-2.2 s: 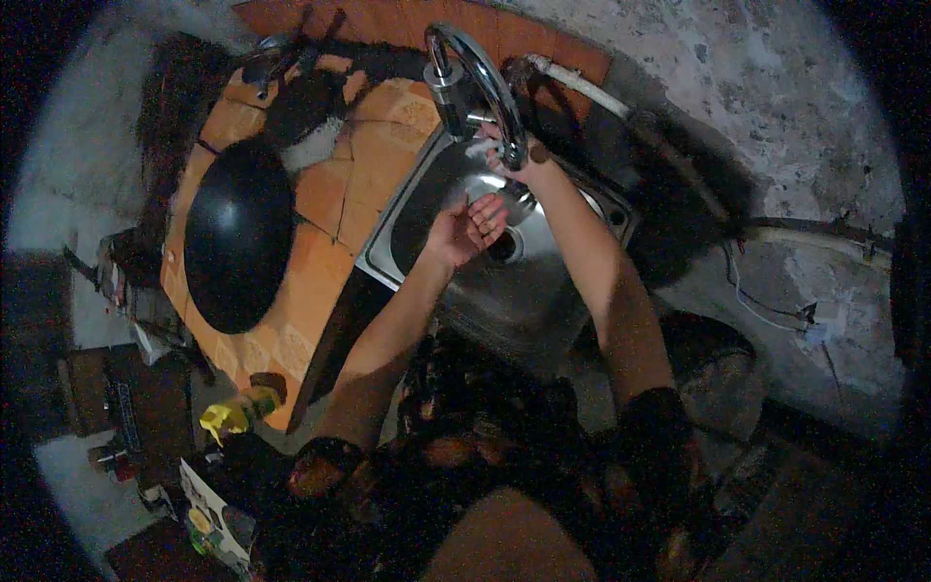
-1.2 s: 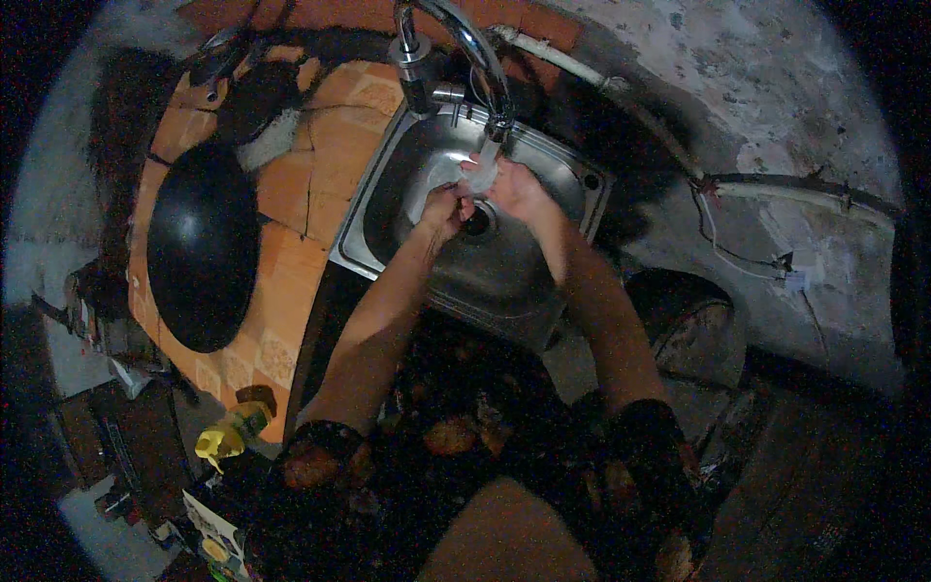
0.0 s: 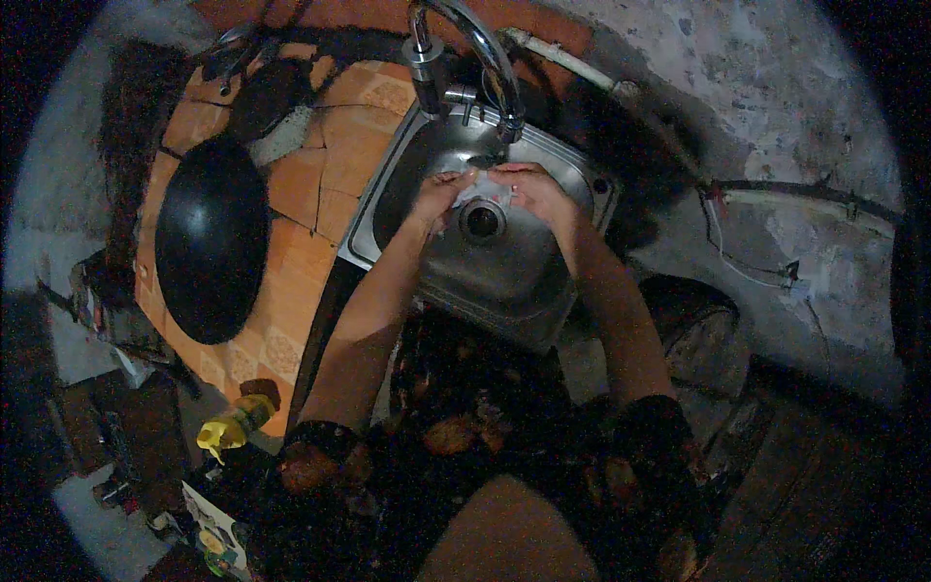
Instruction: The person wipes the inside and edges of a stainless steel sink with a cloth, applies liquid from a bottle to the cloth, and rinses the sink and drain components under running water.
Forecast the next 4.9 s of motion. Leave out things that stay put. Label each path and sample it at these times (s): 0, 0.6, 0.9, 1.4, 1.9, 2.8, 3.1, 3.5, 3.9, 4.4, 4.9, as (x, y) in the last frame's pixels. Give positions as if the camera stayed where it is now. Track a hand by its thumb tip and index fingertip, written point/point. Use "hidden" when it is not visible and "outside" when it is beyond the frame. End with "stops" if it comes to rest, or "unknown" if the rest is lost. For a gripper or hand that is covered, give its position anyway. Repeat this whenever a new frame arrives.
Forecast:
small white cloth: (486, 189) (480, 188) (481, 193) (498, 170) (522, 174) hidden hidden hidden hidden hidden hidden
chrome faucet lever handle: (467, 105) (467, 100) (467, 99) (461, 86) stops
left hand: (472, 177)/(471, 178) (469, 173)/(479, 172) (478, 168)/(480, 172) (500, 163)/(499, 155) (461, 164)/(459, 163) (445, 179)/(450, 178) (432, 186)/(434, 187) (427, 180)/(426, 179) (421, 184)/(419, 175) (399, 223)/(398, 203) (401, 223)/(397, 205)
right hand: (496, 171)/(491, 173) (466, 110)/(458, 118) (470, 106)/(461, 119) (489, 143)/(484, 142) (511, 177)/(513, 175) (426, 213)/(431, 208) (451, 249)/(453, 245) (476, 261)/(476, 260) (461, 247)/(461, 247) (483, 255)/(481, 259) (475, 249)/(473, 255)

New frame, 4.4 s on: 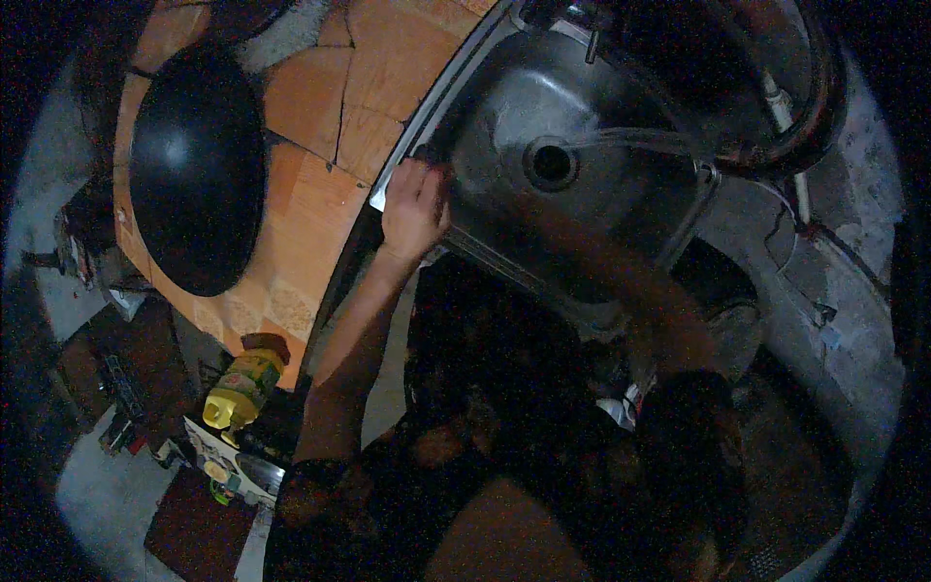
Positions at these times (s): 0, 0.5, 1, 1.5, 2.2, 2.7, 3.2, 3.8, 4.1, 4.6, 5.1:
small white cloth: hidden hidden hidden (507, 183) (496, 176) (509, 187) (519, 189) (543, 80) (554, 83) (572, 87) (546, 106)
right hand: (526, 217)/(522, 219) (518, 209)/(514, 213) (519, 206)/(518, 209) (498, 190)/(500, 191) (490, 177)/(485, 167) (506, 202)/(497, 194) (512, 201)/(503, 195) (557, 94)/(554, 85) (582, 174)/(574, 159) (568, 105)/(567, 96) (559, 109)/(543, 99)

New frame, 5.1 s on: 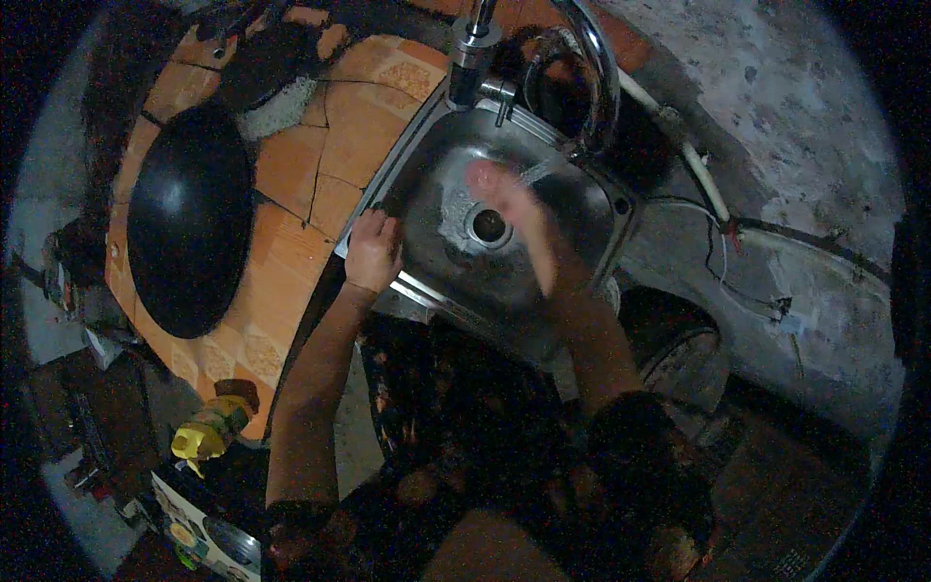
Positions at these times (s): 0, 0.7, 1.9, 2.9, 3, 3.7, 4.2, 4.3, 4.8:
small white cloth: (479, 172) (476, 253) (523, 263) (371, 343) (352, 354) (257, 466) (219, 452) (217, 448) (213, 455)
left hand: (396, 241)/(394, 227) (403, 240)/(400, 227) (518, 278)/(509, 264) (338, 342)/(336, 344) (321, 354)/(320, 354) (237, 465)/(240, 459) (189, 440)/(182, 431) (192, 438)/(187, 426) (192, 431)/(181, 417)
right hand: (488, 172)/(477, 167) (472, 263)/(475, 250) (538, 227)/(524, 237) (368, 338)/(356, 315) (349, 353)/(337, 330) (254, 471)/(245, 459) (216, 450)/(210, 439) stops

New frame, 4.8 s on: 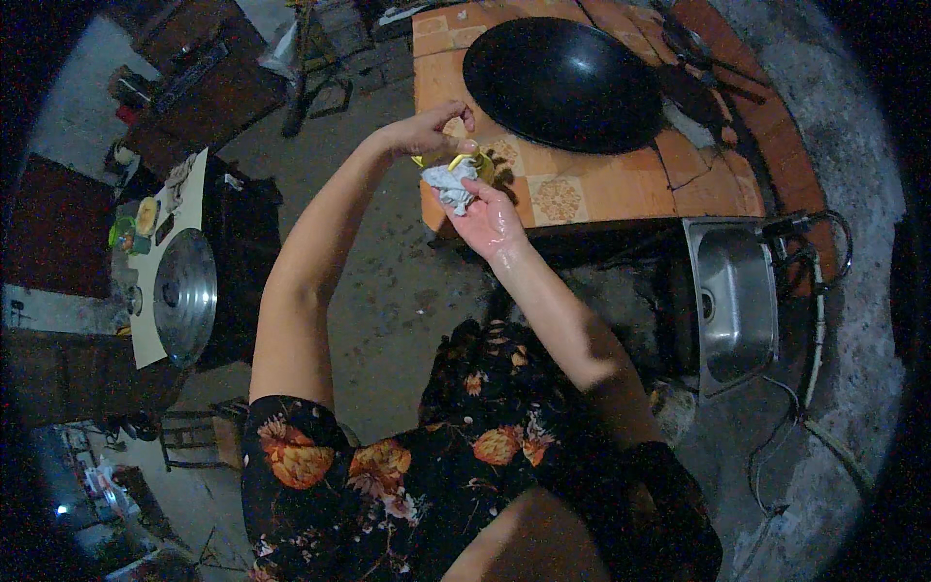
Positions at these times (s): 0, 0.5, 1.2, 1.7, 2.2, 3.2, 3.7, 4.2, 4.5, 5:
small white cloth: (452, 185) (444, 188) (712, 279) (663, 259) (650, 282) (654, 273) (656, 268) (658, 261) (657, 281) (652, 280)
left hand: (469, 149)/(466, 130) (461, 150)/(465, 120) (419, 122)/(416, 106) (524, 293)/(525, 292) (571, 273)/(575, 269) (679, 236)/(681, 232) stops
right hand: (466, 180)/(451, 172) (458, 182)/(450, 169) (723, 289)/(713, 270) (657, 271)/(657, 261) (647, 295)/(644, 284) (645, 303)/(641, 293) (649, 282)/(648, 271) (646, 271)/(647, 262) (656, 281)/(651, 275) (644, 289)/(642, 281)

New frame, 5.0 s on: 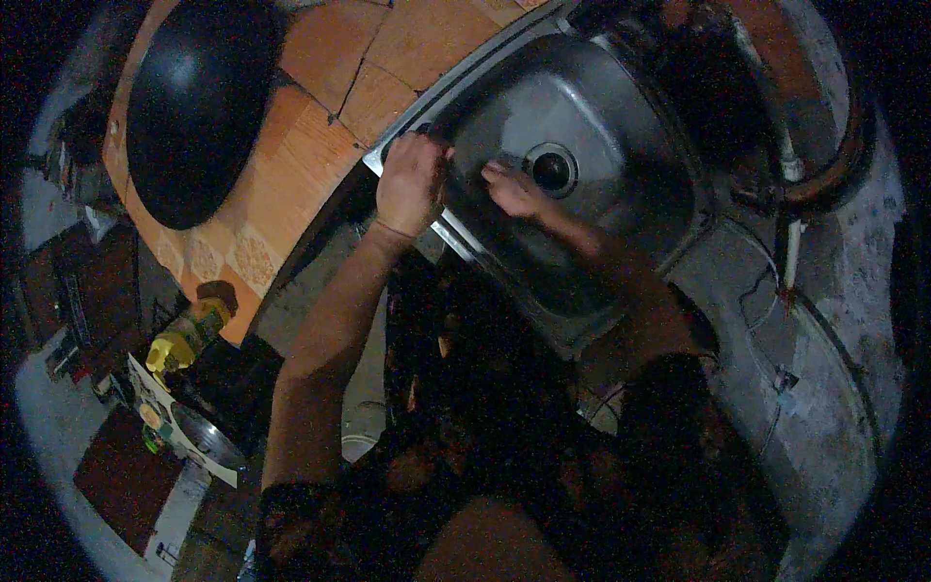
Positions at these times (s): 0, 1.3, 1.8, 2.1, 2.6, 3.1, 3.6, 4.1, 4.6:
small white cloth: (496, 170) (504, 116) (483, 144) (464, 214) (449, 199) (455, 208) (616, 197) (515, 254) (588, 227)
left hand: (444, 157)/(437, 152) (437, 172)/(440, 158) (442, 161)/(444, 153) (431, 161)/(428, 155) (436, 154)/(432, 146) (430, 160)/(431, 147) (427, 161)/(433, 145) (430, 161)/(432, 147) (420, 160)/(424, 142)
right hand: (491, 191)/(483, 181) (498, 130)/(496, 114) (467, 160)/(462, 154) (472, 218)/(463, 205) (458, 208)/(456, 193) (463, 218)/(459, 208) (595, 233)/(593, 219) (530, 256)/(523, 245) (585, 238)/(586, 232)

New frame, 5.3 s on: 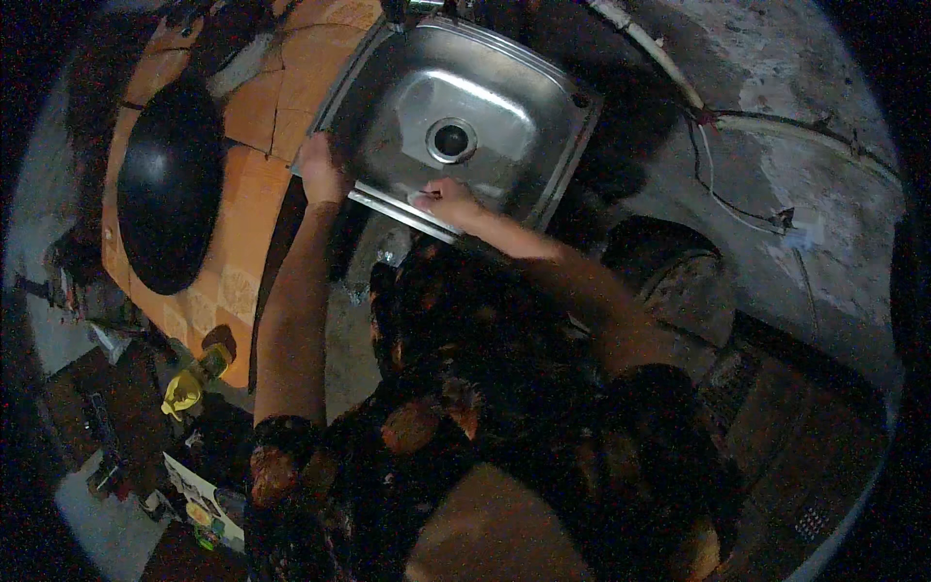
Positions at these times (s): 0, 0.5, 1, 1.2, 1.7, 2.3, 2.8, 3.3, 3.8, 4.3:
small white cloth: (423, 201) (515, 172) (531, 76) (455, 42) (520, 87) (368, 80) (356, 136) (501, 225) (526, 167) (512, 210)
left hand: (337, 152)/(335, 140) (334, 155)/(330, 142) (334, 157)/(330, 145) (342, 155)/(336, 142) (343, 152)/(336, 140) (344, 150)/(337, 143) (328, 145)/(324, 139) (376, 158)/(370, 157) (429, 194)/(423, 191) (428, 193)/(421, 189)
right hand: (422, 203)/(437, 201) (499, 179)/(507, 176) (534, 116)/(535, 110) (470, 57)/(458, 51) (523, 89)/(520, 83) (373, 80)/(373, 73) (350, 157)/(345, 148) (502, 224)/(499, 224) (529, 179)/(525, 175) (518, 215)/(518, 211)

